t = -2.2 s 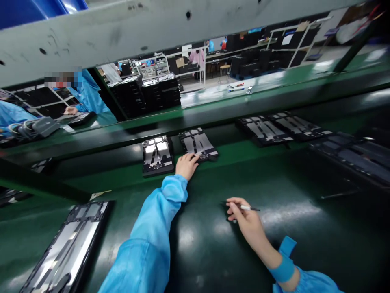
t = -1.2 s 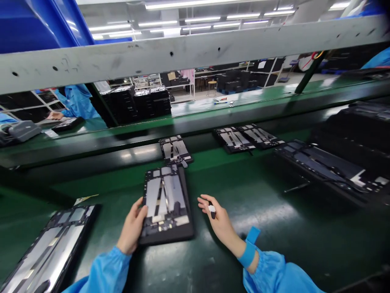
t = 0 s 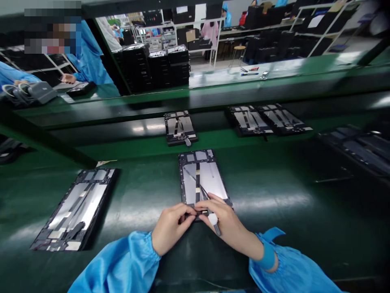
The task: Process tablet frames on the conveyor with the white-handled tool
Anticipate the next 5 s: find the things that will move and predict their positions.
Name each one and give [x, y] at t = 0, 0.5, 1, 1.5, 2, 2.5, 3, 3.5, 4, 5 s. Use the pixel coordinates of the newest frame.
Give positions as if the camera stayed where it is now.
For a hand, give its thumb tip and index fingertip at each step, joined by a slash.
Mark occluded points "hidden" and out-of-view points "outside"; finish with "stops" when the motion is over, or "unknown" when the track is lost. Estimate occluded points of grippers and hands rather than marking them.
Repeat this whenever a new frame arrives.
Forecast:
black tweezers with white grip: [211, 215] [209, 217] [205, 221] [208, 220] [224, 221] [232, 221] [231, 223] [219, 229] [230, 237] [207, 191]
left hand: [195, 214]/[197, 216] [192, 218]/[194, 218] [184, 228]/[192, 218] [184, 227]/[195, 219] [186, 226]/[195, 219] [185, 226]/[195, 219] [185, 226]/[195, 219] [184, 226]/[193, 220] [207, 279]/[217, 274] [186, 227]/[191, 222]
right hand: [201, 213]/[195, 210] [200, 215]/[193, 209] [202, 216]/[188, 211] [205, 214]/[193, 207] [207, 219]/[204, 217] [216, 217]/[213, 220] [216, 218]/[211, 220] [205, 225]/[198, 224] [216, 244]/[218, 246] [193, 201]/[202, 201]

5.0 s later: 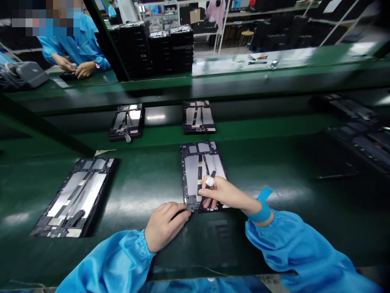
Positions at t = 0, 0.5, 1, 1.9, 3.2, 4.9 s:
black tweezers with white grip: [209, 183] [205, 184] [205, 184] [221, 189] [221, 188] hidden
left hand: [186, 217]/[191, 213] [186, 217]/[190, 213] [186, 217]/[191, 212] [183, 216]/[193, 212] [188, 216]/[200, 207] unknown
right hand: [194, 193]/[203, 193] [191, 194]/[199, 193] [191, 195]/[199, 195] [208, 193]/[212, 197] [208, 193]/[213, 197] unknown

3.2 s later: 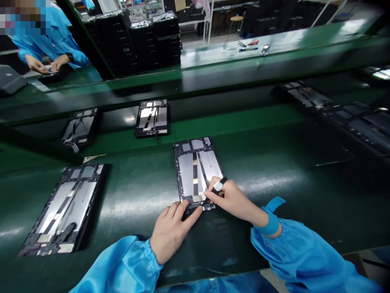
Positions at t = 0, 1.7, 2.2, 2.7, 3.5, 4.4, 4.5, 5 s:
black tweezers with white grip: [217, 187] hidden hidden hidden [204, 207] [202, 210] [203, 209] [226, 210]
black tablet frame with silver interior: [152, 118] hidden [189, 178] [198, 179] [196, 171] stops

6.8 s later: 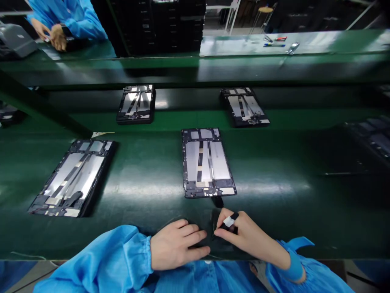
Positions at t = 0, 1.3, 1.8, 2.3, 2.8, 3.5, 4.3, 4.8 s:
black tweezers with white grip: [227, 223] [206, 170] [205, 171] [205, 171] [215, 169] [221, 176] [220, 175] [230, 171]
left hand: [202, 253]/[212, 249] [183, 201]/[189, 198] [183, 202]/[189, 197] [183, 202]/[189, 198] [180, 203]/[191, 197] [181, 202]/[193, 197] [182, 202]/[195, 194] [179, 201]/[190, 195]
right hand: [213, 231]/[218, 233] [190, 179]/[199, 179] [190, 179]/[198, 180] [190, 179]/[197, 181] [197, 177]/[203, 179] [206, 180]/[211, 184] [206, 179]/[210, 183] [215, 171]/[220, 175]

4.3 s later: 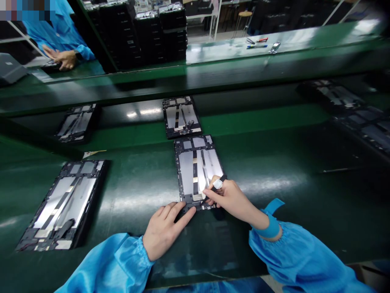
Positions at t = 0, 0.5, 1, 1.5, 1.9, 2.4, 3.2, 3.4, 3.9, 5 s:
black tweezers with white grip: [216, 186] [226, 180] [265, 179] [237, 176] [234, 173] [235, 174] [240, 195] [239, 200] [207, 206] [206, 211]
black tablet frame with silver interior: [199, 171] [199, 171] [223, 171] [218, 98] stops
black tablet frame with silver interior: [182, 116] [182, 116] [182, 116] [182, 116] [160, 116] [173, 157] [205, 177] [206, 177] [205, 174] [205, 174]
left hand: [181, 217]/[194, 208] [177, 217]/[189, 210] [199, 187]/[194, 170] unknown
right hand: [203, 190]/[208, 195] [211, 182]/[217, 185] [257, 171]/[255, 175] [224, 172]/[218, 174] [222, 170]/[214, 171] [228, 168]/[221, 163] [232, 206]/[229, 180] [227, 200]/[223, 183] [199, 205]/[192, 199] [207, 209]/[189, 201]

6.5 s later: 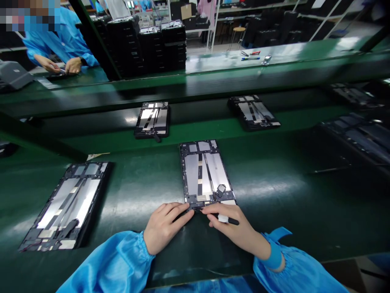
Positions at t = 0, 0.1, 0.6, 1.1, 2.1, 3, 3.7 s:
black tweezers with white grip: [221, 217] [221, 218] [241, 210] [224, 221] [206, 183] [207, 184] [222, 187]
left hand: [183, 218]/[193, 211] [184, 218]/[193, 211] [194, 262]/[201, 250] [205, 259]/[212, 246] [186, 218]/[191, 213] [186, 218]/[192, 213] [184, 218]/[194, 212]
right hand: [208, 215]/[200, 215] [207, 217]/[200, 216] [222, 214]/[221, 214] [212, 227]/[217, 229] [190, 192]/[199, 192] [192, 193]/[200, 193] [207, 191]/[211, 195]

